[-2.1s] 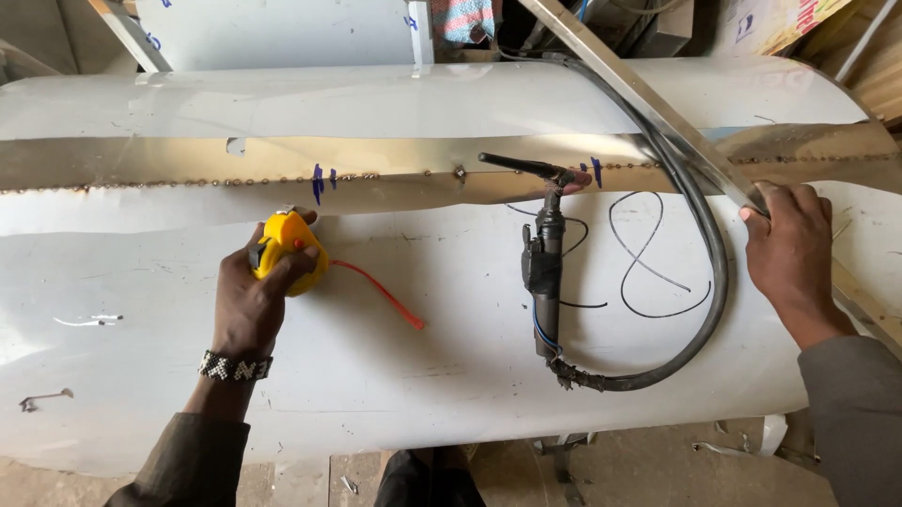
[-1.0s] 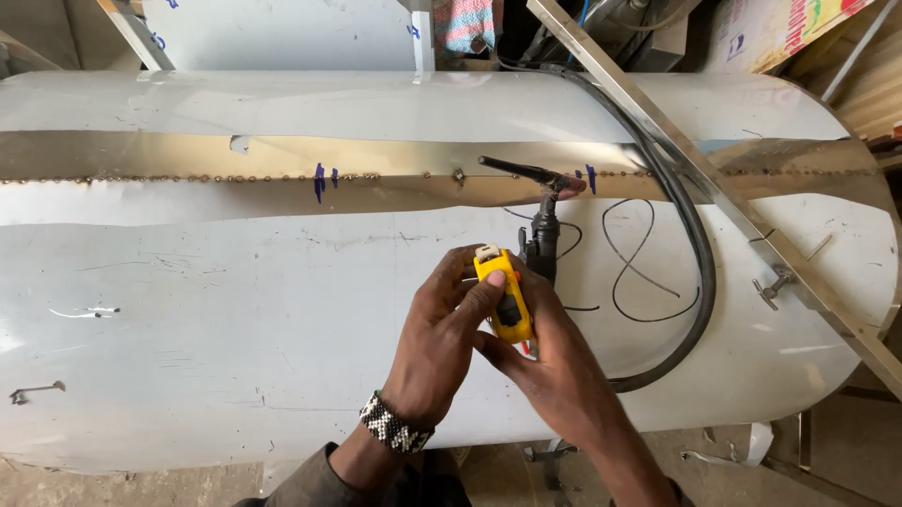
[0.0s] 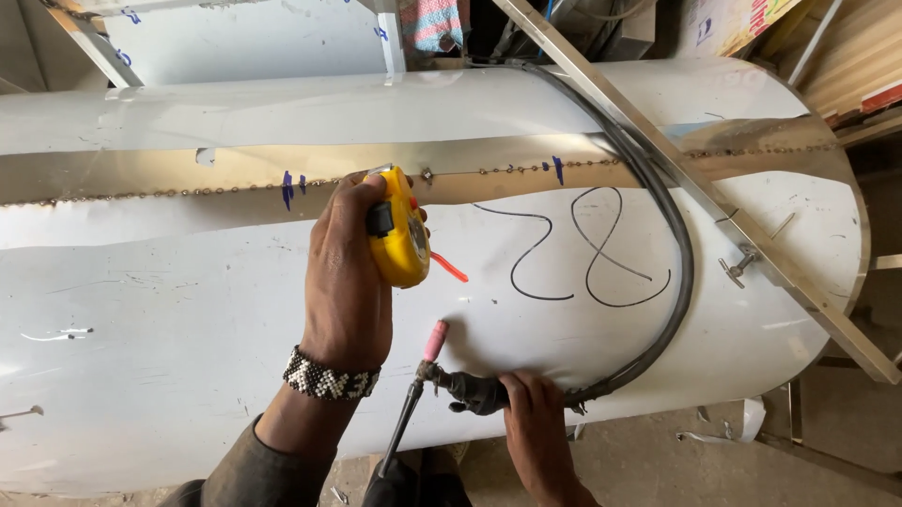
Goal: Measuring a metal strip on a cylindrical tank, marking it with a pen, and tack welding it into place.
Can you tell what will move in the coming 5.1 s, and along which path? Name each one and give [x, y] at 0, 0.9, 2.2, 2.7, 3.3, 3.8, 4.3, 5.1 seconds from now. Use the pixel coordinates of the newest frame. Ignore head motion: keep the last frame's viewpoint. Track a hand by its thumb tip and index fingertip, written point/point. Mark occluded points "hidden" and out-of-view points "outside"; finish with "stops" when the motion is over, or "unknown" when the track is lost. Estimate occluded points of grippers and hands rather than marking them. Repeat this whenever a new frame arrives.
yellow tape measure: [400, 230] [437, 190] [395, 197] [400, 197] [449, 206] [421, 201] [478, 212] [611, 179]
black welding torch with cable: [476, 392] [527, 458] [553, 440] [553, 440] [555, 443] [561, 441] stops
long square metal bar with clamp: [696, 192] [696, 192] [735, 175] [746, 169] [711, 138] stops
left hand: [368, 188]/[396, 204] [424, 176]/[432, 156] [381, 166]/[388, 165] [384, 165]/[390, 162] [438, 172]/[440, 157] [404, 166]/[409, 150] [472, 191]/[464, 187] [181, 204]/[193, 198]
right hand: [515, 406]/[503, 377] [543, 444]/[529, 449] [771, 225]/[773, 206] [752, 222]/[775, 204] [611, 202]/[621, 173] [692, 218]/[701, 182] [452, 221]/[458, 178] [624, 184]/[625, 160]

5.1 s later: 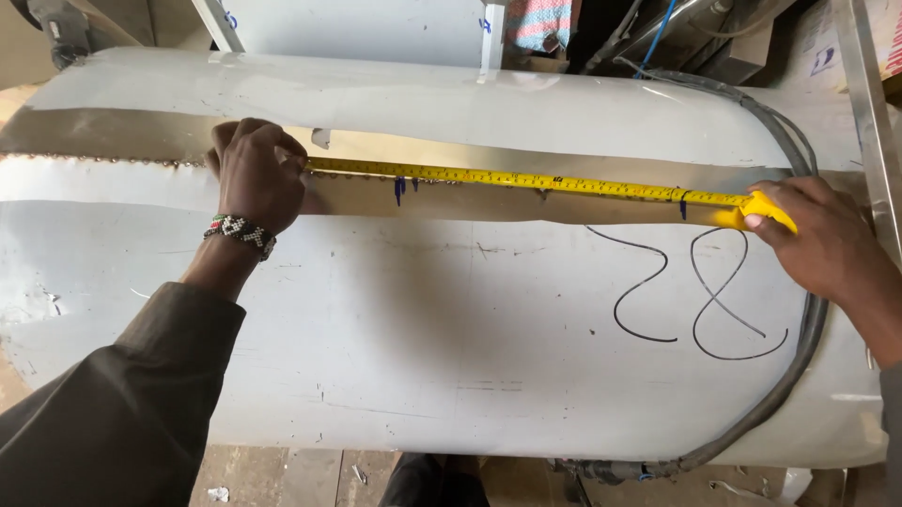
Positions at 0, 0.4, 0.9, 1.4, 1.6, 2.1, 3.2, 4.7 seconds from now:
yellow tape measure: [764, 211] [758, 212] [760, 206] [775, 196] [773, 196] [772, 197] [776, 192] [781, 192]
left hand: [291, 169]/[304, 165] [365, 168]/[382, 172] [365, 156]/[386, 161] [375, 159]/[389, 158] [370, 160]/[386, 158] stops
right hand: [756, 214]/[756, 188] [754, 215]/[766, 186] [754, 225]/[777, 176] [752, 226]/[755, 185] [751, 224]/[755, 187] [751, 227]/[753, 185] stops

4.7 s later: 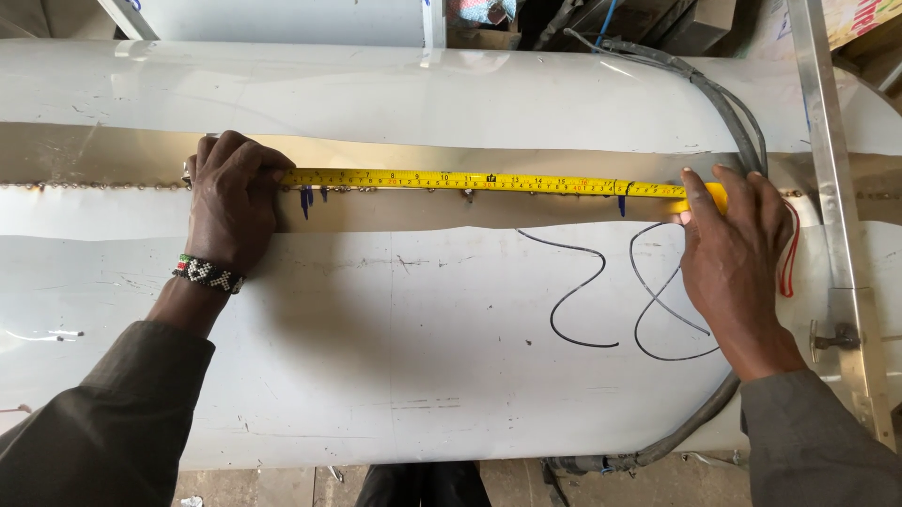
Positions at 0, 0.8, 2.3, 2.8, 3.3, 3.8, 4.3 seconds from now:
yellow tape measure: [709, 199] [708, 200] [705, 197] [691, 197] [693, 195] [694, 196] [684, 197]

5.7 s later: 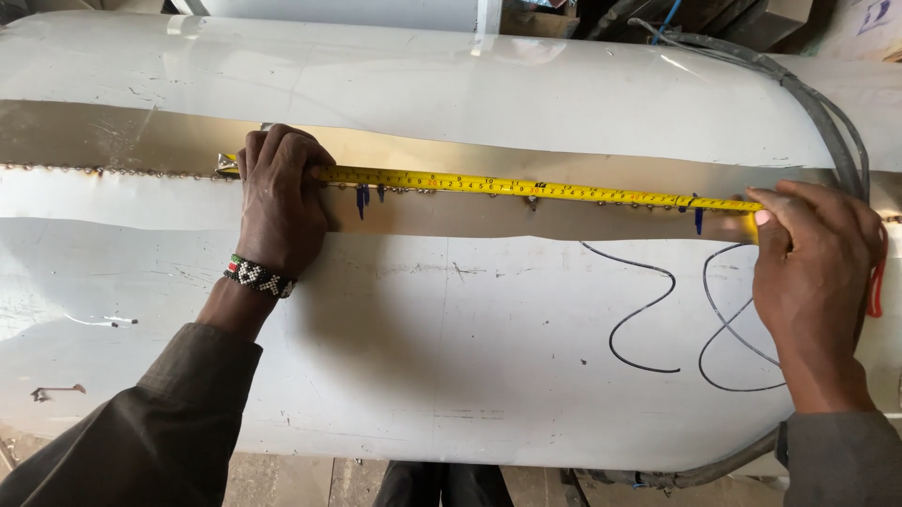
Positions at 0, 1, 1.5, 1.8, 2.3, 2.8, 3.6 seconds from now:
yellow tape measure: [768, 218] [787, 220] [809, 229] [840, 224] [831, 223] [898, 232] [895, 244]
right hand: [775, 215]/[754, 192] [767, 237]/[759, 193] [777, 249]/[795, 189] [802, 249]/[827, 191] [764, 213]/[759, 177] [733, 195]/[726, 199] [734, 200]/[729, 197]

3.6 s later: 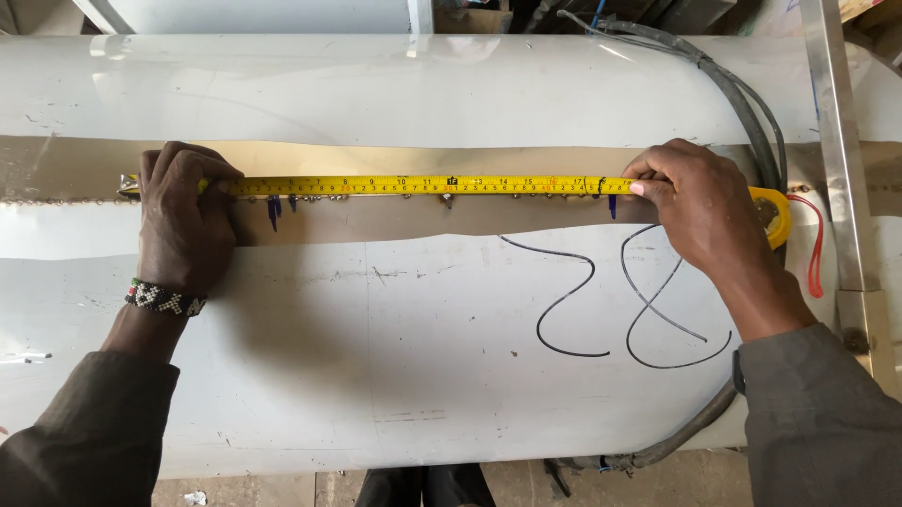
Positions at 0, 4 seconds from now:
yellow tape measure: [767, 217] [615, 192]
left hand: [210, 189]/[230, 180] outside

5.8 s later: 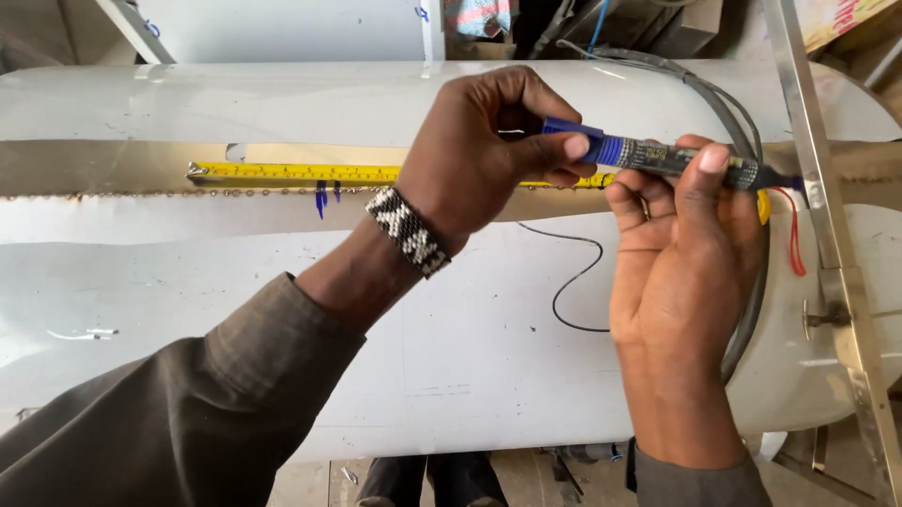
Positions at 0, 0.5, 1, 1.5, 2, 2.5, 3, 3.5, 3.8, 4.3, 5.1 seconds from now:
yellow tape measure: [758, 203] [758, 203] [721, 202] [733, 190] [733, 187] [731, 189] [715, 192] [784, 198] [777, 194] [780, 195] [789, 196]
marker pen: [684, 161] [815, 229] [726, 191] [741, 185] [737, 189] [733, 197] [703, 172] [665, 159] stops
blue marker cap: [571, 139] [756, 269] hidden hidden hidden hidden hidden hidden hidden hidden hidden
left hand: [593, 140]/[571, 132] [391, 148]/[379, 120] [359, 180]/[369, 181] [363, 179]/[368, 180] [365, 180]/[374, 181] [362, 182]/[370, 181] [361, 184]/[369, 183] [364, 184]/[372, 182] [365, 182]/[373, 185] stops
right hand: [722, 150]/[685, 145] [879, 196]/[822, 195] [704, 213]/[728, 176] [730, 206]/[746, 164] [724, 209]/[746, 168] [712, 219]/[736, 166] [693, 194]/[704, 158] [653, 177]/[679, 185] [655, 179]/[667, 180] [657, 177]/[670, 183] [658, 179]/[682, 187]

